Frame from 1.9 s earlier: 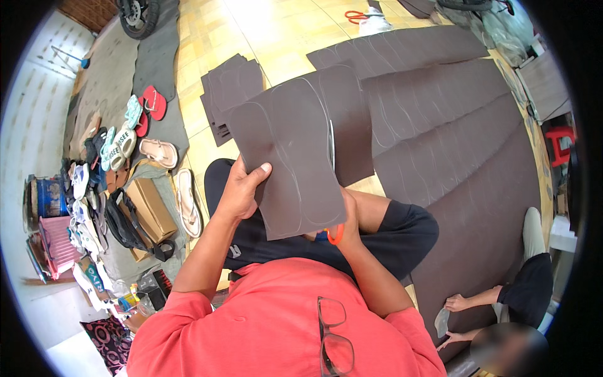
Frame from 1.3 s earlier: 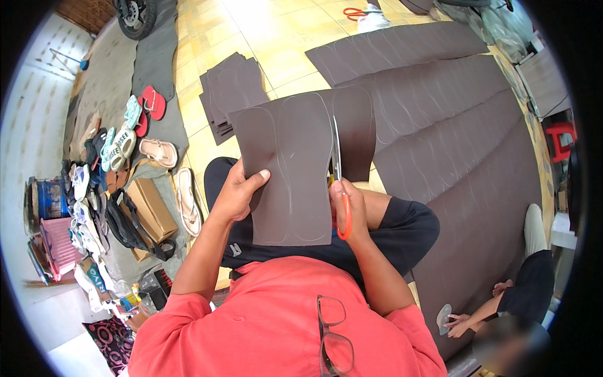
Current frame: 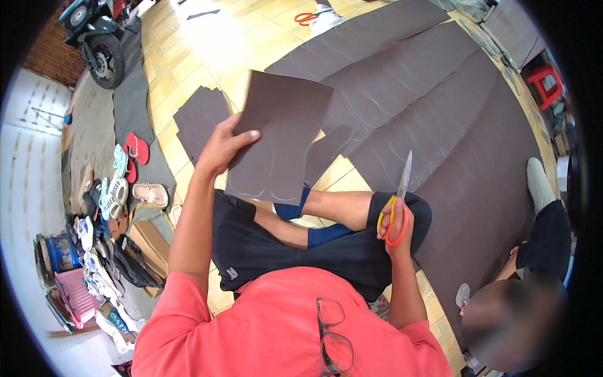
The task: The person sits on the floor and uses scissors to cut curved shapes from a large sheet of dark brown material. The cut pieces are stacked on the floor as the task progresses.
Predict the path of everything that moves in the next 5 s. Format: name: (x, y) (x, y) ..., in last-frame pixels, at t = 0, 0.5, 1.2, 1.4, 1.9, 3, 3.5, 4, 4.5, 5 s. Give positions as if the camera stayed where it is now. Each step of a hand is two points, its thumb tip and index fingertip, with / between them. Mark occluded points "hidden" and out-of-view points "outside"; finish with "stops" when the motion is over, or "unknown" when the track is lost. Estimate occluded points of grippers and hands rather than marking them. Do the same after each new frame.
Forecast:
scissors with orange and yellow handles: (399, 200) (404, 202) (397, 200) (398, 203) (395, 197) (382, 204) (374, 203) (279, 235) (264, 223) (267, 225)
brown cut piece with sole outlines: (278, 137) (207, 118) hidden hidden hidden hidden hidden hidden hidden hidden
small brown cut piece: (328, 151) (343, 151) (211, 107) stops
long brown strip with sole outlines: (424, 121) (424, 121) (424, 121) (424, 121) (438, 123) (324, 152) (327, 149) (282, 139) (275, 147) (274, 154)
left hand: (259, 134)/(259, 117) (318, 169)/(304, 155) (224, 123)/(209, 119) (320, 155)/(320, 154) (378, 165)/(373, 170) (203, 186)/(225, 183) (274, 192)/(272, 186) (218, 181)/(218, 171) (219, 189)/(219, 179) (220, 193)/(219, 184)
right hand: (402, 198)/(386, 212) (405, 200)/(391, 211) (396, 200)/(384, 208) (396, 204)/(384, 212) (393, 199)/(380, 206) (374, 203)/(374, 213) (364, 202)/(365, 212) (281, 231)/(275, 257) (258, 218)/(263, 240) (263, 222)/(268, 245)

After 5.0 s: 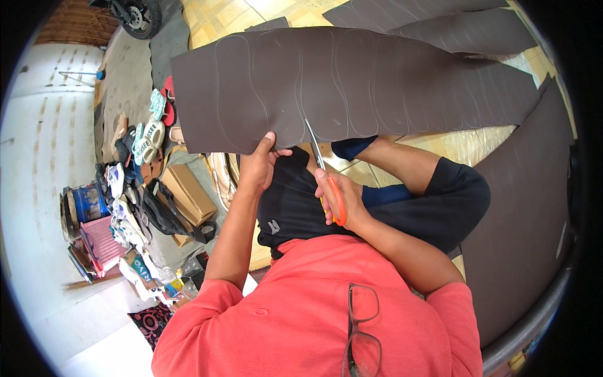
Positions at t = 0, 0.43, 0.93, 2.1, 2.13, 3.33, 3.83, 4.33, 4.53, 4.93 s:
scissors with orange and yellow handles: (323, 173) (321, 168) (319, 170) (325, 146) (324, 146) (354, 102) (404, 88) (349, 147) (345, 146) (344, 146)
long brown strip with sole outlines: (353, 85) (351, 92) (353, 99) (391, 92) (391, 91) (419, 98) stops
brown cut piece with sole outlines: hidden hidden hidden (256, 139) (256, 138) (287, 152) (299, 80) (214, 63) (227, 60) (234, 59)
left hand: (272, 132)/(272, 122) (275, 144)/(277, 135) (283, 161)/(285, 153) (280, 179)/(285, 176) (280, 179)/(284, 176) (251, 194)/(262, 176) (281, 132)/(287, 109) (215, 119)/(207, 100) (217, 118)/(212, 99) (219, 118)/(213, 97)
right hand: (320, 169)/(320, 197) (318, 167)/(317, 192) (313, 168)/(308, 187) (324, 142)/(318, 173) (324, 141)/(318, 172) (355, 103)/(335, 113) (371, 98)/(372, 98) (342, 157)/(343, 161) (333, 158)/(341, 162) (333, 161)/(347, 169)

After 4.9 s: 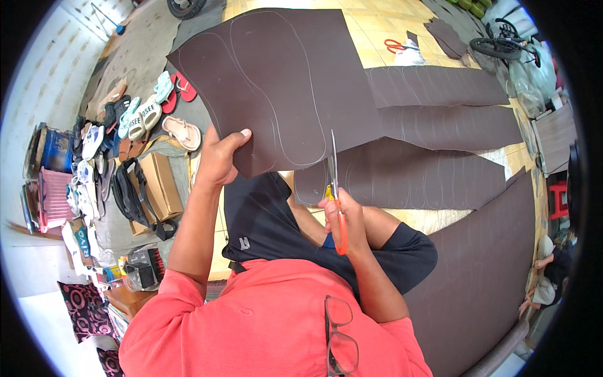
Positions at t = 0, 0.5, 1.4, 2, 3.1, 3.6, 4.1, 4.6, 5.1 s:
scissors with orange and yellow handles: (334, 193) (336, 194) (344, 204) (338, 214) (345, 191) (354, 189) (384, 220) (380, 215) (380, 214)
long brown strip with sole outlines: (405, 177) (405, 177) (405, 177) (405, 177) (405, 177) (405, 177) (405, 177) (405, 177) (429, 183)
brown cut piece with sole outlines: (278, 90) (291, 103) (297, 134) (302, 149) (290, 173) (285, 170) (280, 86) stops
narrow brown offcut: hidden hidden hidden hidden (365, 163) (344, 152) (344, 152) (344, 151) (377, 88)
left hand: (245, 133)/(244, 112) (254, 141)/(256, 120) (267, 162)/(268, 142) (284, 180)/(288, 159) (261, 193)/(271, 175) (257, 191)/(268, 170) (264, 110)/(251, 102) (331, 170)/(325, 151) (319, 123)/(298, 104)
right hand: (323, 203)/(330, 212) (325, 200)/(331, 212) (350, 198)/(332, 225) (333, 207)/(325, 207) (344, 191)/(333, 207) (358, 188)/(343, 205) (383, 219)/(371, 228) (379, 214)/(367, 222) (380, 213)/(367, 221)

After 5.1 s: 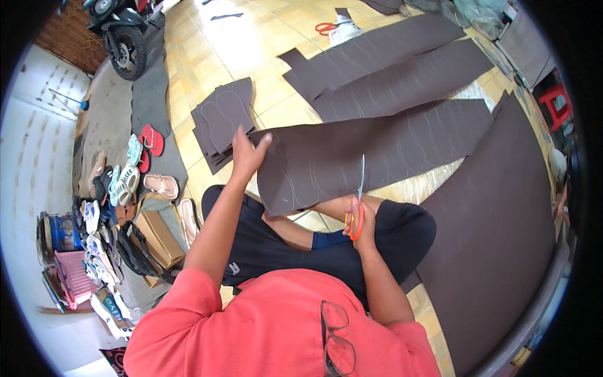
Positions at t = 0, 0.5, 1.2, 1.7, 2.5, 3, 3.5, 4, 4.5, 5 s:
scissors with orange and yellow handles: (359, 201) (355, 203) (282, 213) (283, 214) (283, 219) (284, 212) (286, 203) (287, 193) (287, 181) (298, 178)
long brown strip with sole outlines: (372, 156) (361, 153) (324, 144) (324, 149) (319, 163) (332, 163) (351, 161) (356, 160) (361, 159) (363, 161)
brown cut piece with sole outlines: hidden hidden hidden hidden hidden (240, 176) (243, 178) (240, 177) (231, 180) (216, 175)
left hand: (269, 135)/(246, 125) (281, 188)/(282, 178) (227, 163)/(228, 150) (229, 175)/(230, 166) (236, 200)/(237, 196) (240, 212)/(241, 208) (240, 217)/(243, 217) (234, 220)/(240, 220) (227, 228)/(234, 225) (214, 210)/(218, 206)
right hand: (357, 200)/(349, 212) (349, 201)/(344, 215) (283, 211)/(273, 233) (283, 210)/(279, 236) (282, 216)/(275, 238) (280, 207)/(272, 223) (287, 197)/(278, 220) (288, 188)/(283, 212) (283, 175)/(284, 200) (295, 174)/(295, 196)

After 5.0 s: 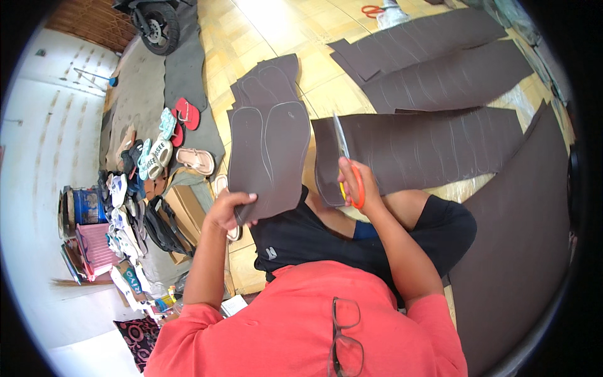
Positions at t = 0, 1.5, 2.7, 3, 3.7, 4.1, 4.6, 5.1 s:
scissors with orange and yellow handles: (347, 162) (325, 211) (321, 206) (322, 205) (324, 210) (321, 217) (321, 200) (322, 192)
long brown strip with sole outlines: (415, 151) (372, 127) (365, 146) (366, 152) (376, 155) (376, 155) (380, 154) (384, 154)
brown cut piece with sole outlines: (269, 156) hidden (274, 88) stops
left hand: (254, 192)/(258, 188) (261, 136)/(263, 124) (265, 171)/(266, 157) (269, 181)/(271, 170) (276, 200)/(277, 193) (277, 207)/(277, 199) (276, 211)/(277, 204) (276, 215)/(280, 208)
right hand: (344, 158)/(342, 182) (326, 206)/(316, 235) (317, 204)/(315, 227) (317, 203)/(313, 223) (327, 200)/(308, 224) (322, 206)/(309, 228) (322, 193)/(305, 215) (323, 183)/(304, 205)

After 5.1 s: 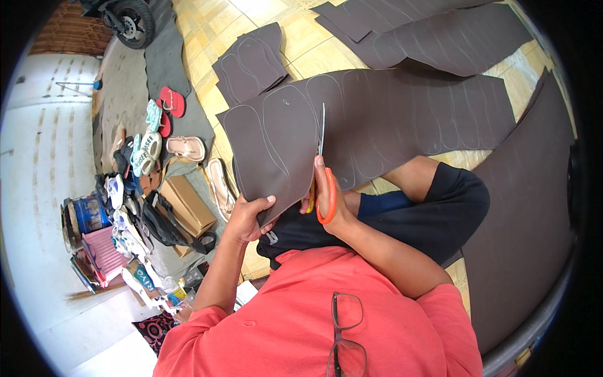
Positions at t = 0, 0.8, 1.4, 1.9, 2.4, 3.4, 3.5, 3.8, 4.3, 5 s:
scissors with orange and yellow handles: (320, 168) (321, 150) (320, 139) (356, 151) (392, 161) (312, 197) (311, 196) (307, 182) stops
long brown strip with sole outlines: (386, 121) (400, 113) (405, 115) (402, 115) (405, 119) (358, 111) (358, 112) (354, 111) (351, 114) (347, 118)
brown cut piece with sole outlines: (270, 149) (270, 140) (248, 152) (218, 102) (269, 41) stops
left hand: (272, 198)/(276, 190) (263, 198)/(269, 190) (255, 204)/(261, 197) (215, 135)/(224, 128) (314, 138)/(310, 129) (237, 131)/(239, 119) (238, 132)/(239, 120) (239, 135)/(240, 120) (242, 144)/(243, 128) (250, 160)/(251, 149)
right hand: (321, 157)/(302, 184) (321, 145)/(315, 176) (318, 132)/(321, 162) (348, 153)/(352, 169) (381, 164)/(385, 177) (308, 191)/(302, 222) (308, 190)/(302, 220) (303, 177)/(302, 207) (305, 178)/(305, 206) (305, 181)/(304, 208)

